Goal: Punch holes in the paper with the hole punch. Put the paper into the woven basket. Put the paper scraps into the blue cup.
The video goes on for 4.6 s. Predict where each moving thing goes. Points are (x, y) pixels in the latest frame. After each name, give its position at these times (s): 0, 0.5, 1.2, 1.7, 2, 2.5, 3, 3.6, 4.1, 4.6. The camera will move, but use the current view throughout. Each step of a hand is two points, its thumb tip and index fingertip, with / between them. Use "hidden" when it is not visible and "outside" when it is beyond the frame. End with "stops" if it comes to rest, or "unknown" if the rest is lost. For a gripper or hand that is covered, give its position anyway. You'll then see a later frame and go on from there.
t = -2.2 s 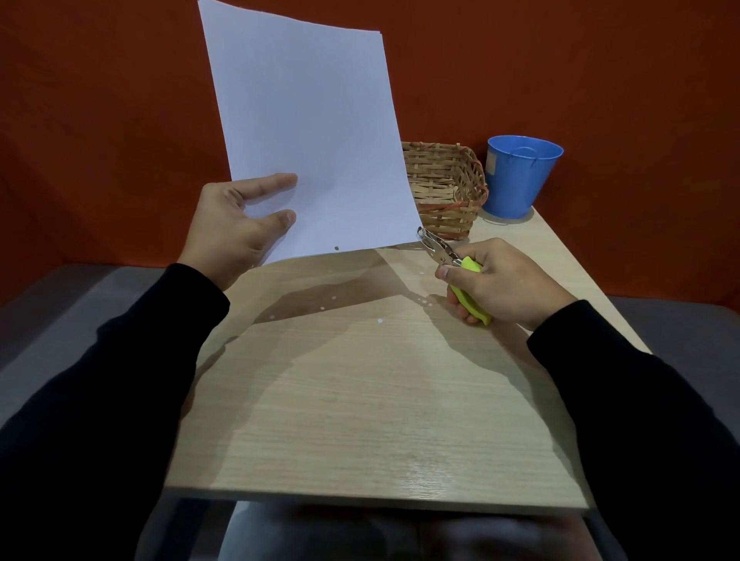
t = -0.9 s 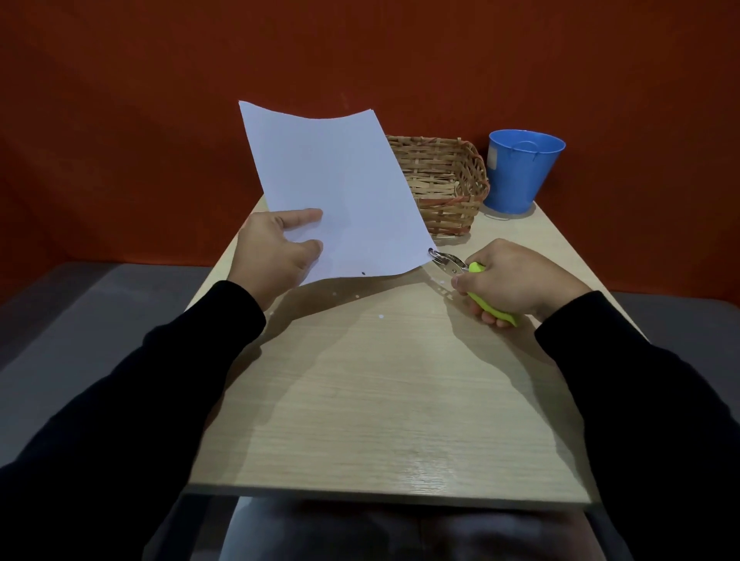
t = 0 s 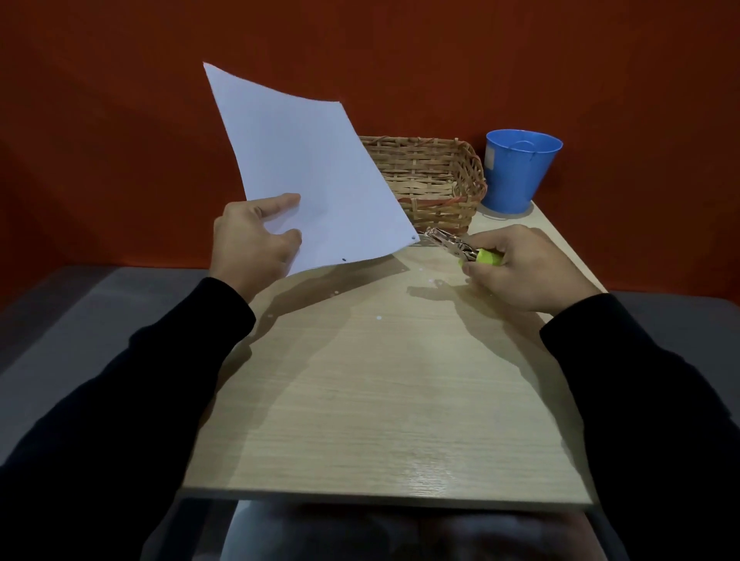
white paper sheet: (310, 176) (319, 158) (421, 36) (410, 117) (405, 141) (398, 138) (387, 162) (397, 155) stops
hole punch with green handles: (468, 250) (494, 250) (492, 209) stops
left hand: (291, 231)/(294, 196) (300, 222)/(296, 181) (365, 83)/(339, 43) (328, 132)/(336, 131) (325, 143)/(320, 151) (305, 166)/(307, 175) (323, 162)/(314, 147) (417, 283)/(416, 253) (420, 292)/(427, 256) (421, 292)/(424, 254)
right hand: (466, 262)/(451, 252) (485, 254)/(503, 254) (468, 109)/(473, 86) (462, 132)/(457, 110) (452, 151)/(452, 131) (458, 144)/(472, 118) (431, 158)/(439, 144) (435, 285)/(433, 273) (445, 300)/(437, 287) (450, 275)/(442, 262)

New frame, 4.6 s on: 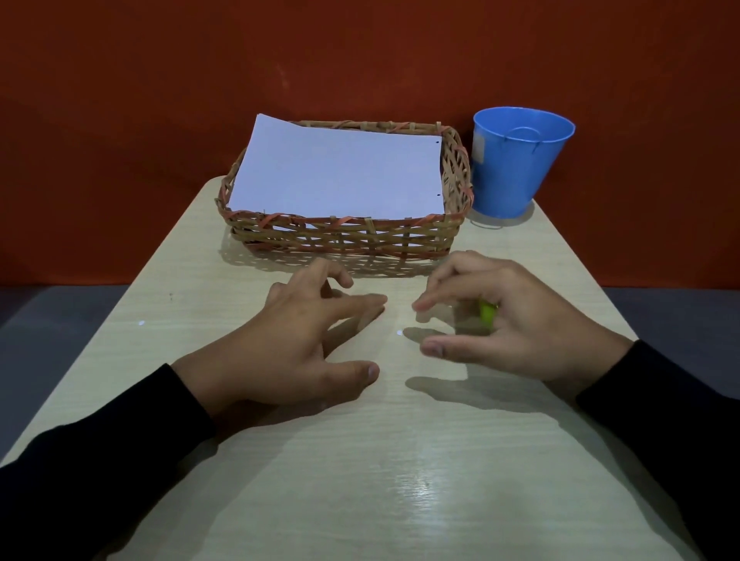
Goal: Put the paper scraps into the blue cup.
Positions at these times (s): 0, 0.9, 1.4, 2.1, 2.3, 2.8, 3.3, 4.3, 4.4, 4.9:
left hand: (381, 364)/(390, 295) (470, 134)/(489, 141) (507, 111)/(503, 111) (337, 306)/(341, 299) (302, 331)/(308, 315) (339, 300)/(344, 286) (342, 273)/(337, 284) (328, 263)/(332, 281) (323, 253)/(333, 268) (347, 266)/(347, 271)
right hand: (421, 342)/(413, 312) (525, 161)/(516, 158) (535, 109)/(543, 112) (410, 329)/(420, 339) (405, 326)/(416, 337) (405, 314)/(412, 330) (407, 313)/(417, 324) (412, 294)/(417, 308) stops

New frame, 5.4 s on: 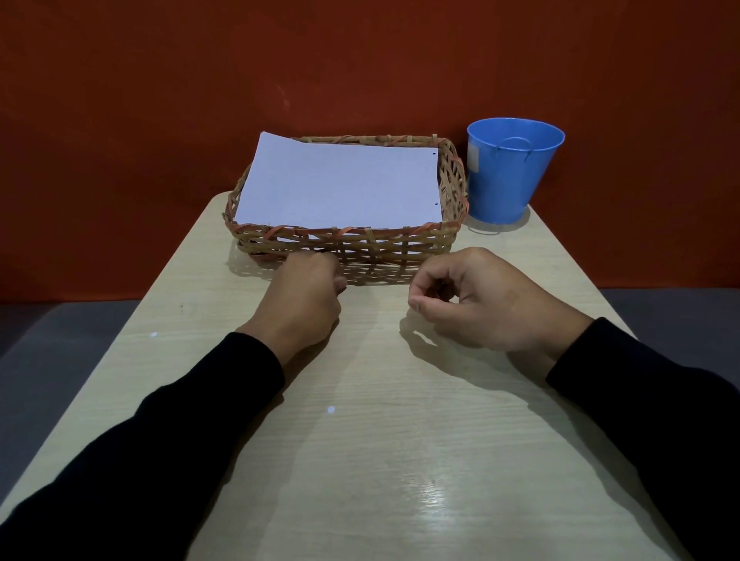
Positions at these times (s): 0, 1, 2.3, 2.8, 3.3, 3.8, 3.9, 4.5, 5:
left hand: (330, 276)/(328, 291) (337, 276)/(337, 281) (341, 285)/(341, 287) (345, 283)/(343, 293) (426, 211)/(427, 229) (509, 104)/(505, 116) (512, 97)/(504, 115) (497, 130)/(493, 134) (490, 81)/(494, 92)
right hand: (413, 299)/(416, 310) (414, 294)/(421, 308) (413, 293)/(418, 306) (412, 292)/(419, 305) (466, 221)/(468, 227) (540, 145)/(533, 147) (543, 119)/(539, 126) (513, 132)/(528, 135) (540, 81)/(524, 82)

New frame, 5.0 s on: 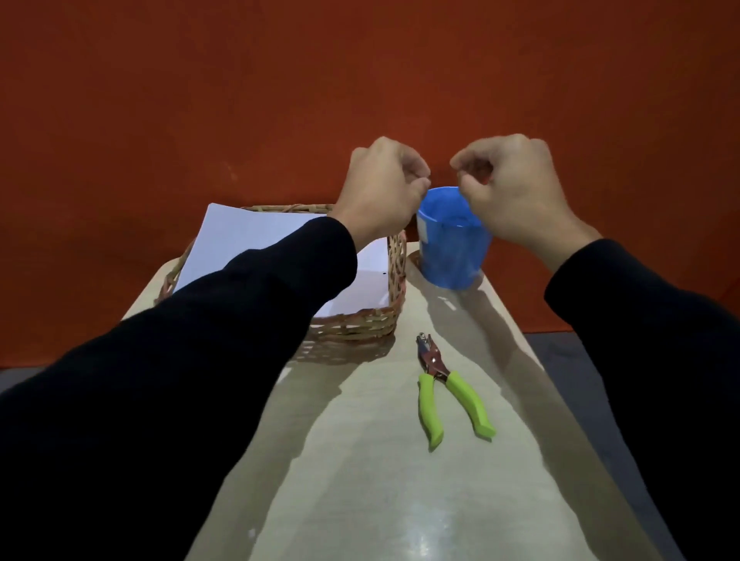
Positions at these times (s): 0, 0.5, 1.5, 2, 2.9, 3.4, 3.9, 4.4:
left hand: (419, 171)/(425, 180) (166, 413)/(177, 408) (190, 495)/(199, 482) (192, 488)/(184, 499) (181, 493)/(186, 490) (196, 488)/(200, 490) (197, 483)/(180, 505) (165, 470)/(163, 499)
right hand: (467, 172)/(454, 170) (244, 515)/(250, 503) (246, 519)/(258, 533) (249, 512)/(260, 523) (258, 508)/(258, 507) (244, 497)/(259, 504) (231, 502)/(250, 497) (270, 445)/(283, 471)

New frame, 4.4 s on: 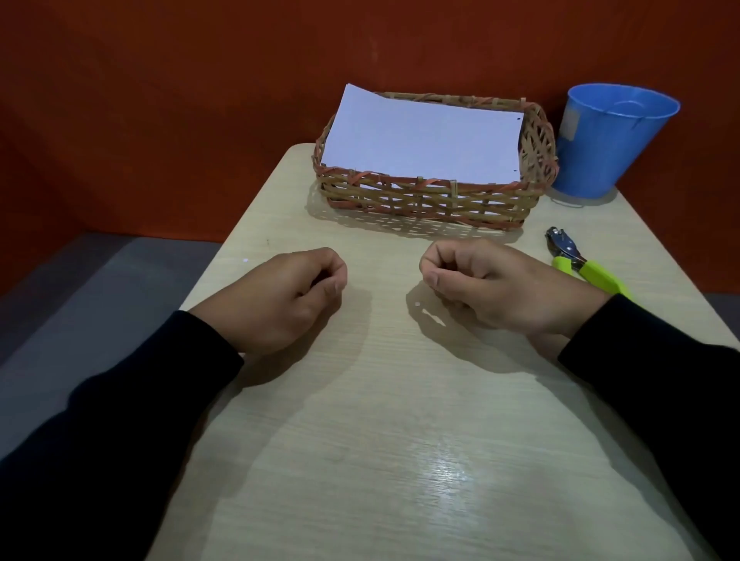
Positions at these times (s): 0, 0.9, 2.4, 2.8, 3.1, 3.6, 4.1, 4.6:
left hand: (337, 278)/(339, 296) (346, 271)/(350, 287) (352, 270)/(353, 284) (358, 261)/(357, 278) (405, 197)/(404, 222) (614, 58)/(614, 84) (620, 74)/(603, 70) (495, 17)/(500, 47)
right hand: (427, 274)/(440, 293) (414, 292)/(420, 301) (415, 291)/(427, 299) (434, 270)/(445, 287) (477, 198)/(481, 221) (672, 51)/(661, 67) (637, 73)/(643, 82) (553, 57)/(536, 60)

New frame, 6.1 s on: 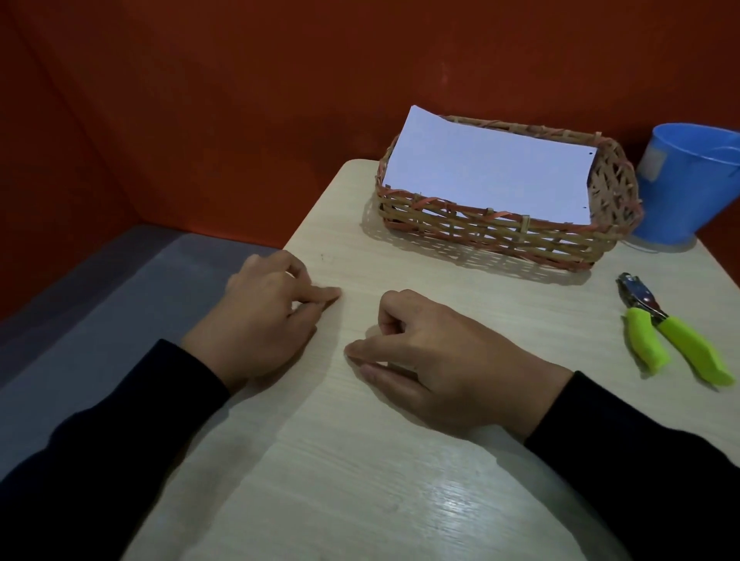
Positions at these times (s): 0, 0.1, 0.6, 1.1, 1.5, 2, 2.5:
small round paper scrap: hidden hidden hidden hidden (558, 296) outside hidden
left hand: (324, 293)/(343, 286) (354, 306)/(381, 297) (492, 331)/(514, 315) (497, 316)/(507, 308) (492, 305)/(509, 290) (694, 124)/(720, 132) (710, 135)/(686, 113)
right hand: (362, 359)/(349, 351) (384, 361)/(378, 356) (538, 346)/(526, 340) (529, 348)/(534, 333) (550, 325)/(558, 308) outside outside

